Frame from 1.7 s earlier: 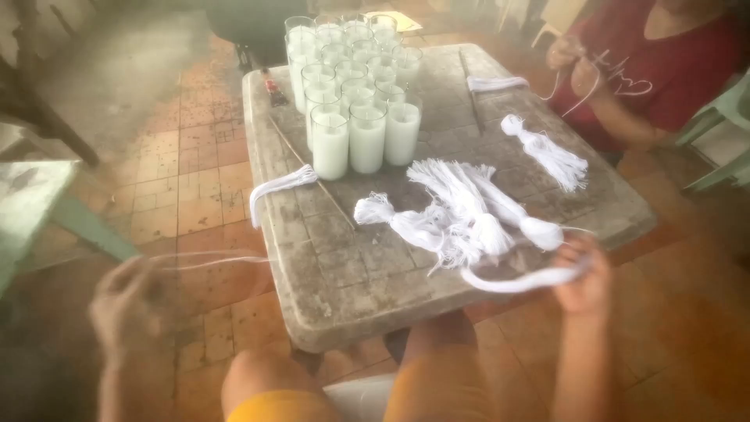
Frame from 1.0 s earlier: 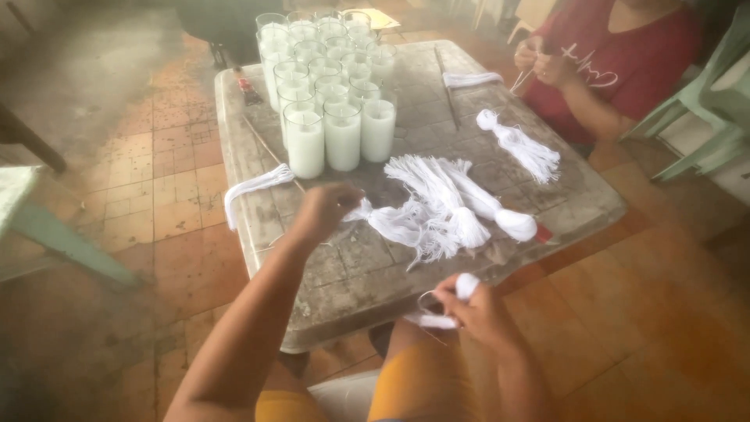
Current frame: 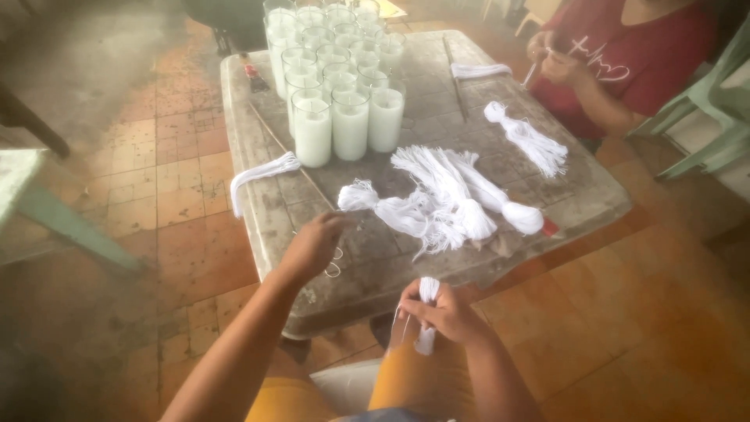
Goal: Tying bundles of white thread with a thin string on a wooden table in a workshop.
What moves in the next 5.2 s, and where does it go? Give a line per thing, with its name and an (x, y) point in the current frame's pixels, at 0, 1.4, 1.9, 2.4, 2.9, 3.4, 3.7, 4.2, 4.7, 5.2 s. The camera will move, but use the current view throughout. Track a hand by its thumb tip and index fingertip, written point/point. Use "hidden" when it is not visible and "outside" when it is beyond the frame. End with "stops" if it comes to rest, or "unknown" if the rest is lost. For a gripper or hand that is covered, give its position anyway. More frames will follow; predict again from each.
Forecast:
looped bundle of white threads: (428, 309) (427, 289) (432, 287) (434, 287) (433, 289) (464, 295) (435, 280) (396, 309) (376, 325) (409, 300)
thin white string: hidden (365, 259) (368, 263) (368, 264) (368, 266) (382, 266) (356, 285) (326, 289) (317, 292) (377, 289)
thin white string: (335, 260) (328, 227) stops
left hand: (342, 233)/(356, 226) (323, 271)/(313, 280) (306, 267)/(306, 263) (312, 277)/(306, 278) (309, 289)/(302, 287) (300, 286)/(295, 276) (315, 269)/(319, 264) (360, 309)/(368, 300) (367, 313)/(364, 310) (367, 295)/(367, 289)
right hand: (401, 302)/(397, 309) (438, 246)/(435, 248) (448, 246)/(444, 248) (447, 248)/(444, 250) (446, 249)/(443, 251) (470, 251)/(471, 253) (405, 280)/(410, 279) (368, 300)/(368, 306) (353, 311)/(362, 315) (384, 294)/(383, 300)

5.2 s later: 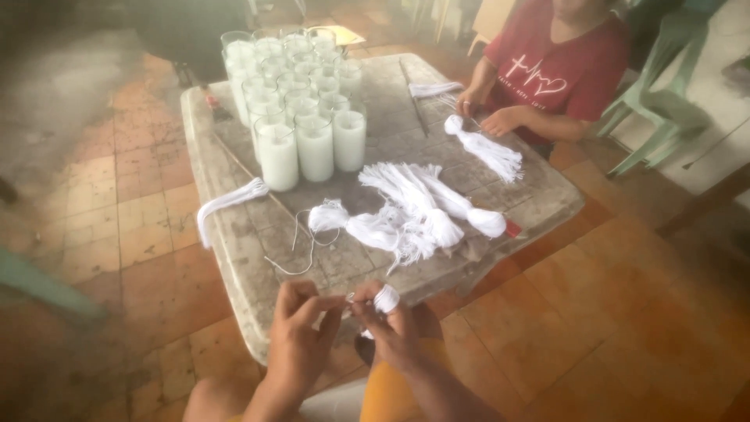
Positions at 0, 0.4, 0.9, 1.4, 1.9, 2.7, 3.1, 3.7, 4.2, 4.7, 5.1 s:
looped bundle of white threads: (382, 307) (381, 310) (377, 312) (368, 335) (424, 297) (372, 298) (356, 307) (386, 298) (417, 277) stops
thin white string: (350, 300) (351, 305) (359, 302) (353, 326) hidden hidden hidden hidden hidden hidden hidden
thin white string: (299, 244) (299, 244) (299, 244) (299, 244) (299, 244) (297, 248) (319, 255) (348, 276) (322, 276) (348, 282) (334, 267)
left hand: (341, 307)/(340, 301) (347, 306)/(346, 314) (349, 307)/(346, 312) (356, 320)/(357, 320) (261, 324)/(264, 312) (256, 253)/(255, 268) (274, 287)/(278, 281) (345, 288)/(336, 303) (231, 286)/(230, 289) (305, 300)/(307, 300) (285, 280)/(283, 278)
right hand: (356, 304)/(357, 310) (355, 305)/(362, 299) (379, 290)/(375, 299) (341, 369)/(353, 325) (486, 251)/(467, 233) (344, 290)/(338, 271) (331, 301)/(327, 293) (369, 263)/(368, 268) (402, 247)/(398, 239) (402, 246)/(398, 240) (408, 239)/(406, 231)

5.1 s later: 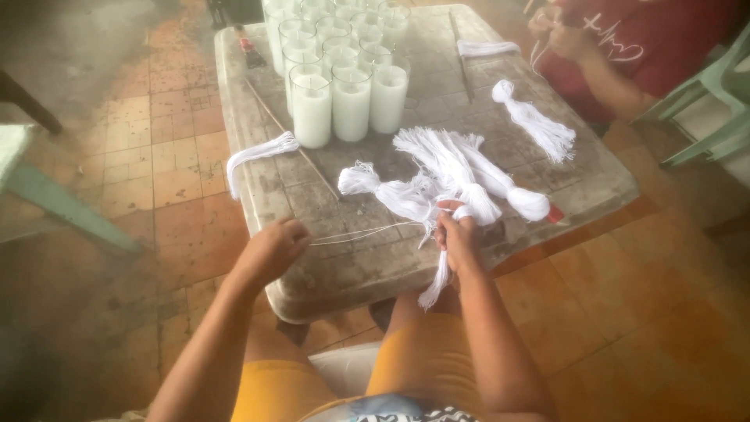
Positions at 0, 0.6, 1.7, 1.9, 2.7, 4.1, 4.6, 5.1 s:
looped bundle of white threads: (444, 256) (445, 255) (408, 280) (379, 310) (366, 321) (414, 300) (382, 335) (425, 271)
thin white string: (361, 234) (362, 239) (354, 325) (358, 323) (369, 315) (381, 298) (374, 309) hidden
left hand: (311, 243)/(309, 241) (300, 251)/(299, 249) (335, 298)/(341, 261) (358, 289)/(372, 273) (368, 329)/(369, 326) (373, 291)/(369, 295) (370, 290)/(372, 293) (359, 311)/(353, 319)
right hand: (441, 214)/(440, 205) (438, 217)/(433, 210) (367, 284)/(370, 283) (358, 292)/(357, 267) (347, 307)/(350, 308) (384, 287)/(385, 290) (363, 358)/(357, 323) (475, 209)/(457, 180)

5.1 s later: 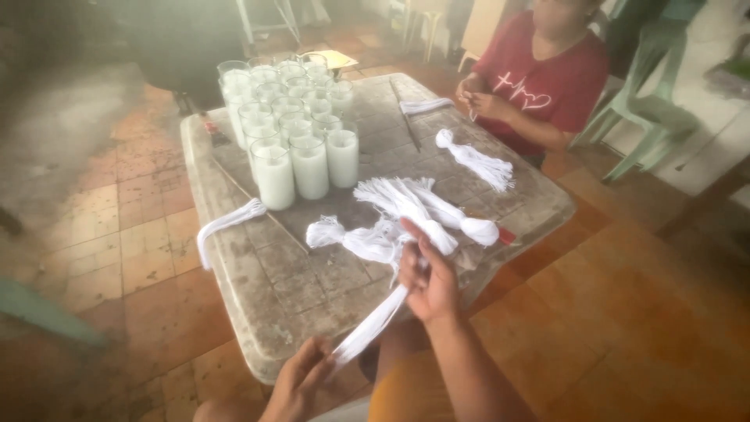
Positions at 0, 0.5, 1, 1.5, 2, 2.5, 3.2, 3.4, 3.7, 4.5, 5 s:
looped bundle of white threads: (389, 305) (364, 248) (365, 254) (366, 253) (385, 257) (392, 270) (378, 307) (386, 301) stops
frayed knotted hank of white thread: (360, 241) (360, 234) (359, 245) (359, 244) (374, 235) (368, 236) stops
thin white string: hidden hidden hidden hidden hidden (246, 332) (344, 288) (332, 276) (314, 282) (327, 278) (332, 277)
left hand: (334, 356)/(329, 366) (302, 354)/(295, 363) (296, 250)/(294, 244) (307, 241)/(307, 240) (204, 272)/(207, 277) (335, 291)/(330, 292) (326, 306)/(320, 322) (287, 285)/(287, 308) (246, 291)/(241, 291) (282, 301)/(279, 301) (279, 298)/(280, 296)
right hand: (422, 241)/(405, 218) (334, 242)/(348, 239) (332, 245)/(346, 250) (336, 242)/(348, 248) (358, 220)/(361, 217) (359, 291)/(356, 257) (368, 265)/(369, 270) (391, 253)/(383, 248) (393, 248)/(393, 255) stops

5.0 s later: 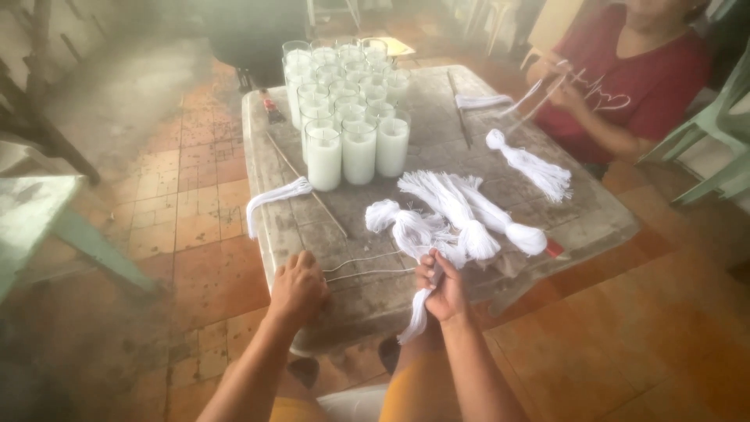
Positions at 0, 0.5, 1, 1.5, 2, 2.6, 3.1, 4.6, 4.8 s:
looped bundle of white threads: (422, 299) (447, 291) (377, 331) (398, 315) (372, 336) (394, 309) (397, 312) (391, 337) (376, 341)
thin white string: (369, 266) (354, 274) (317, 298) (319, 301) (314, 299) (359, 304) (363, 321) (374, 324) hidden
left hand: (316, 278)/(317, 277) (288, 293)/(287, 293) (365, 304)/(366, 284) (357, 312)/(362, 314) (364, 333)/(365, 330) (357, 309)/(350, 312) (361, 323)/(360, 328) (370, 319)/(374, 325) (369, 328)/(367, 314)
right hand: (435, 250)/(434, 253) (449, 252)/(449, 249) (362, 305)/(377, 311) (367, 310)/(359, 310) (359, 323)/(352, 318) (367, 309)/(363, 315) (369, 312)/(370, 319) (388, 326)/(386, 335) (354, 370)/(347, 356)

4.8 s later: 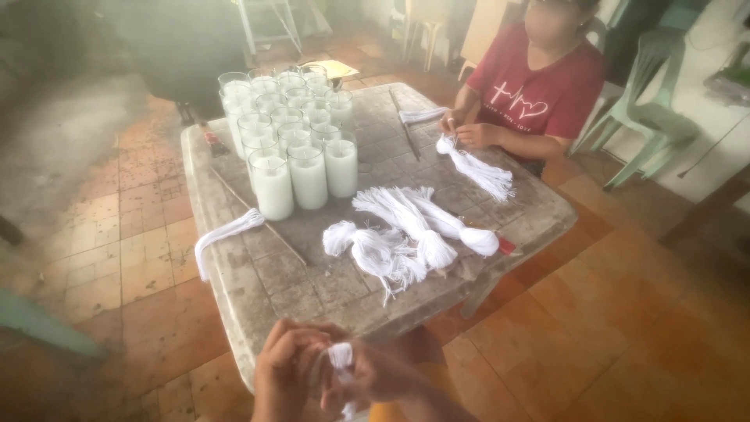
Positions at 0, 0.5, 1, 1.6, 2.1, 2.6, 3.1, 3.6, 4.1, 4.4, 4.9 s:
looped bundle of white threads: (342, 366) (384, 320) (373, 278) (368, 298) (369, 298) (368, 296) (373, 292) (373, 290) (361, 310) (359, 311) (391, 313)
frayed knotted hank of white thread: (369, 249) (369, 249) (371, 244) (357, 267) (357, 264) (353, 274) (360, 267) (368, 250) stops
thin white string: hidden hidden hidden hidden hidden hidden hidden (154, 349) (265, 309) (263, 311) (303, 305)
left hand: (335, 353)/(331, 339) (342, 356)/(343, 364) (308, 333)/(310, 335) (297, 294)/(298, 290) (311, 283)/(312, 281) (304, 285)/(305, 286) (293, 299)/(295, 304) (208, 288)/(202, 298) (315, 278)/(315, 283) (317, 280)/(319, 286) (258, 305)/(261, 306)
right hand: (322, 400)/(314, 387) (426, 252)/(397, 243) (344, 255)/(367, 212) (336, 282)/(335, 263) (336, 282)/(334, 266) (338, 287)/(338, 274) (346, 275)/(350, 268) (348, 258)/(351, 243) (317, 292)/(316, 286) (308, 285)/(310, 285) (398, 259)/(395, 254)

